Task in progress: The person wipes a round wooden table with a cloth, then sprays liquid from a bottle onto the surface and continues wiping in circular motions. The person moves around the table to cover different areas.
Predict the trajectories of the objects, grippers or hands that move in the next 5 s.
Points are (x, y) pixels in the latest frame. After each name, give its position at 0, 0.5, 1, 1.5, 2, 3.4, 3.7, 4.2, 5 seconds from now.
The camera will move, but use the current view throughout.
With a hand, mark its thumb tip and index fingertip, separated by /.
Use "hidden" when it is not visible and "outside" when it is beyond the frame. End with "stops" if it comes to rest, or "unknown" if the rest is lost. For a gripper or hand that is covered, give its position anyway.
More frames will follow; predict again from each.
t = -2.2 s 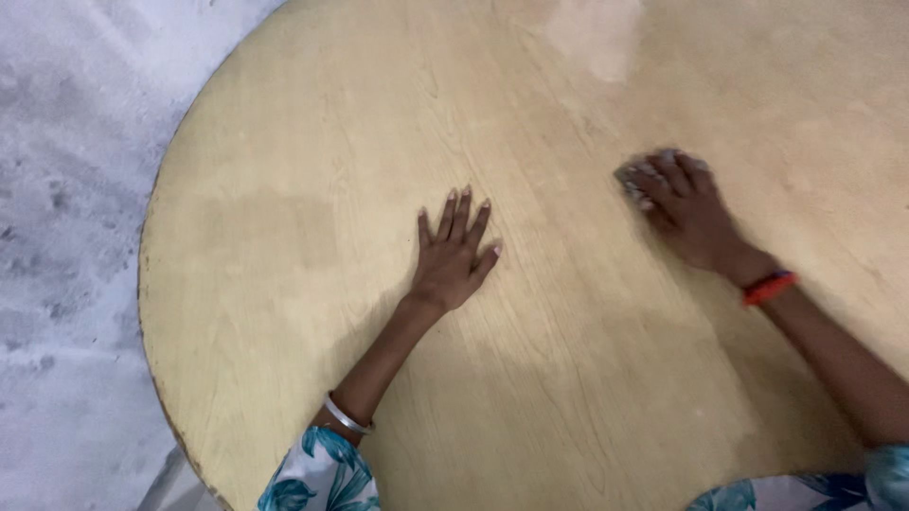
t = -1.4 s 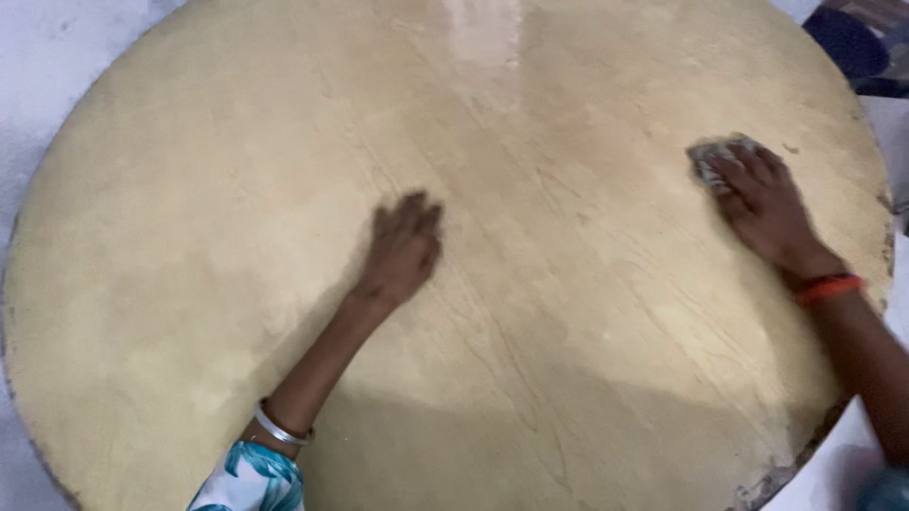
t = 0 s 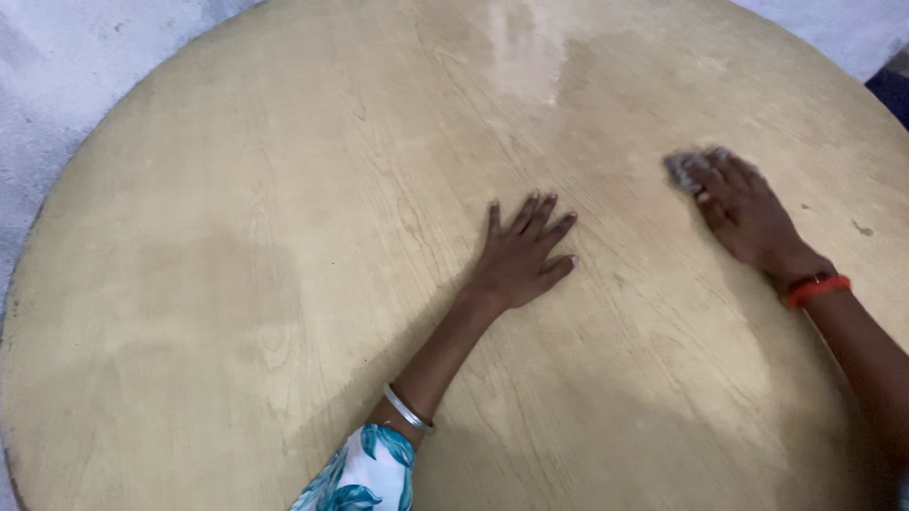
small grey wiping cloth: (697, 170) (680, 186) (629, 266) (610, 177) (594, 161) (457, 189) (575, 119) (327, 151) (360, 151)
left hand: (577, 261)/(571, 213) (579, 259)/(561, 203) (561, 249)/(554, 223) (556, 237)/(547, 217) (553, 240)/(544, 212) (344, 242)/(339, 205) (348, 222)/(342, 184) (325, 214)/(299, 175) (319, 217)/(299, 185)
right hand: (702, 200)/(693, 166) (665, 221)/(664, 181) (623, 304)/(608, 256) (596, 207)/(592, 171) (582, 184)/(580, 152) (471, 225)/(454, 196) (561, 139)/(559, 111) (332, 181)/(317, 157) (359, 176)/(347, 148)

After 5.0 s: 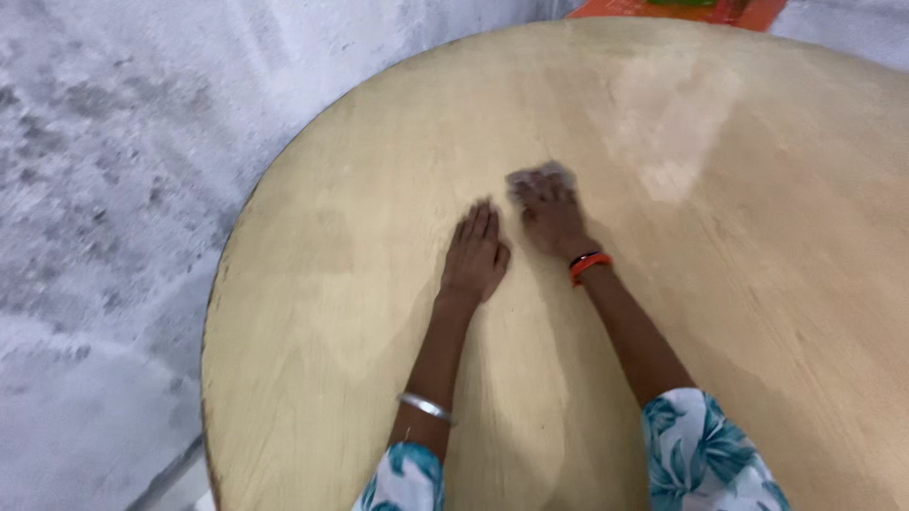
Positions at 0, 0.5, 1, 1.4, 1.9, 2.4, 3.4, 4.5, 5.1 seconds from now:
small grey wiping cloth: (540, 185) (499, 359) (379, 311) (335, 405) (524, 282) (436, 452) (727, 374) (722, 362) (796, 348)
left hand: (503, 243)/(489, 209) (356, 388)/(359, 353) (255, 423)/(230, 396) (313, 424)/(291, 387) (374, 446)/(361, 386) (402, 463)/(423, 410) (565, 468)/(571, 416) (588, 454)/(600, 401) (591, 474)/(606, 410)
right hand: (533, 207)/(527, 180) (517, 404)/(482, 370) (366, 350)/(349, 318) (346, 448)/(328, 430) (513, 319)/(496, 283) outside/(413, 507) (742, 435)/(704, 403) (733, 441)/(701, 385) (798, 407)/(777, 355)

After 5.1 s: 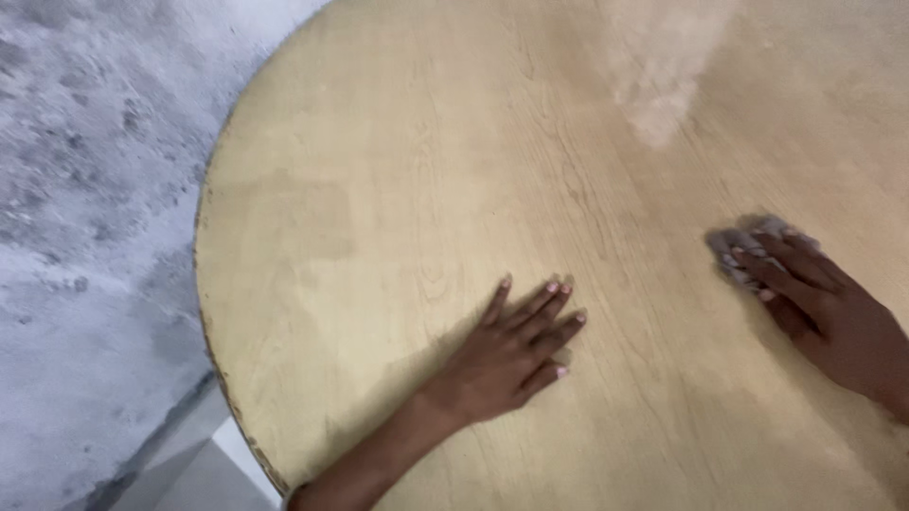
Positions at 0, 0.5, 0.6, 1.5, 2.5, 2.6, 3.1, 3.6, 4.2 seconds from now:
small grey wiping cloth: (754, 251) (620, 293) (617, 282) (540, 272) (549, 344) (511, 296) (443, 330) (294, 285) (337, 480)
left hand: (567, 371)/(580, 316) (567, 379)/(573, 314) (557, 367)/(560, 303) (496, 286)/(459, 248) (467, 279)/(453, 248) (406, 304)/(405, 273) (279, 387)/(241, 356) (248, 440)/(244, 404) (217, 459)/(234, 396)
right hand: (755, 304)/(738, 259) (630, 332)/(604, 298) (627, 306)/(602, 279) (553, 304)/(513, 274) (566, 392)/(517, 347) (528, 333)/(487, 300) (455, 379)/(419, 337) (298, 324)/(274, 298) outside/(307, 494)

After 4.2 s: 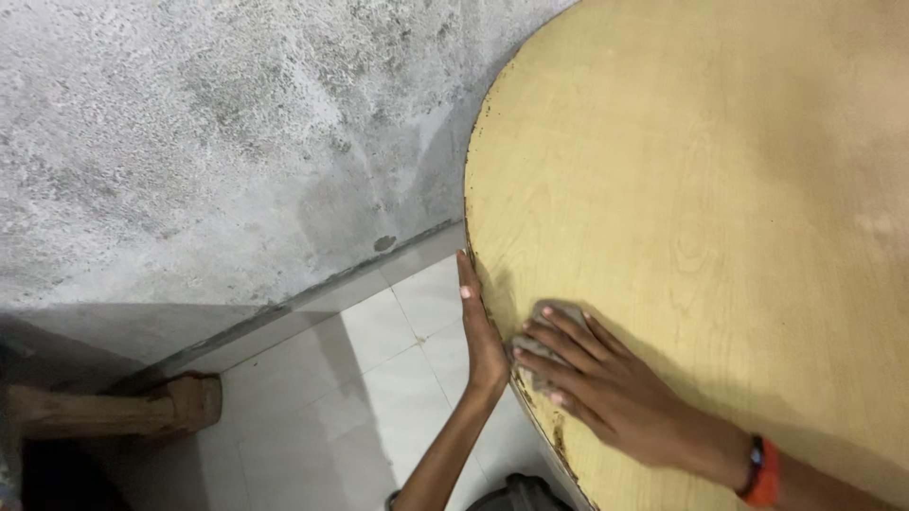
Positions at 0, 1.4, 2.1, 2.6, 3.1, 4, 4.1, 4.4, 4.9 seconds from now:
small grey wiping cloth: (550, 345) (859, 492) outside outside outside (889, 327) (891, 354) outside (866, 219)
left hand: (464, 285)/(461, 252) (807, 500)/(812, 433) outside outside outside (803, 321)/(816, 275) (799, 324)/(815, 277) (791, 336)/(800, 292) (788, 327)/(798, 291)
right hand: (552, 390)/(520, 343) outside/(822, 483) outside outside outside (865, 370)/(861, 317) (882, 404)/(860, 347) outside (835, 246)/(827, 208)

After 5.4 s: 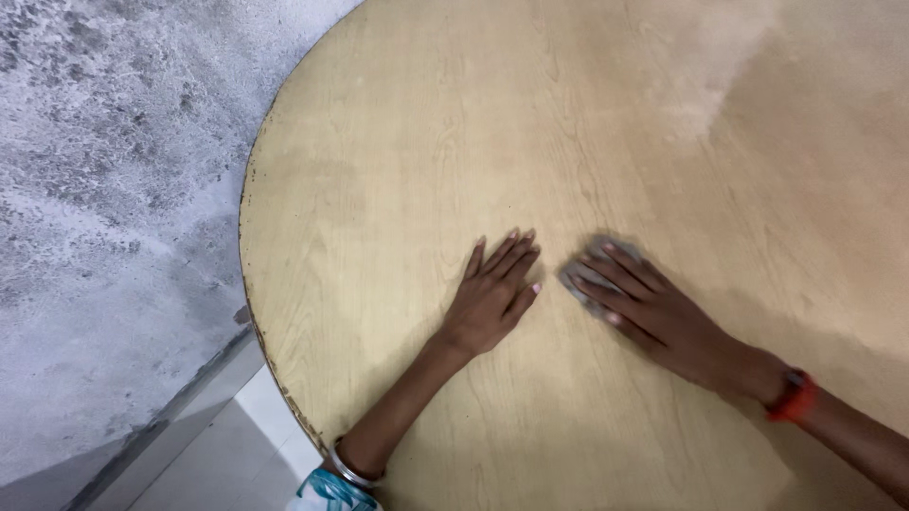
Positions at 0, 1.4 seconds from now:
small grey wiping cloth: (599, 273) (533, 170)
left hand: (533, 289)/(532, 250) (438, 301)/(440, 260)
right hand: (604, 315)/(574, 275) (528, 198)/(515, 171)

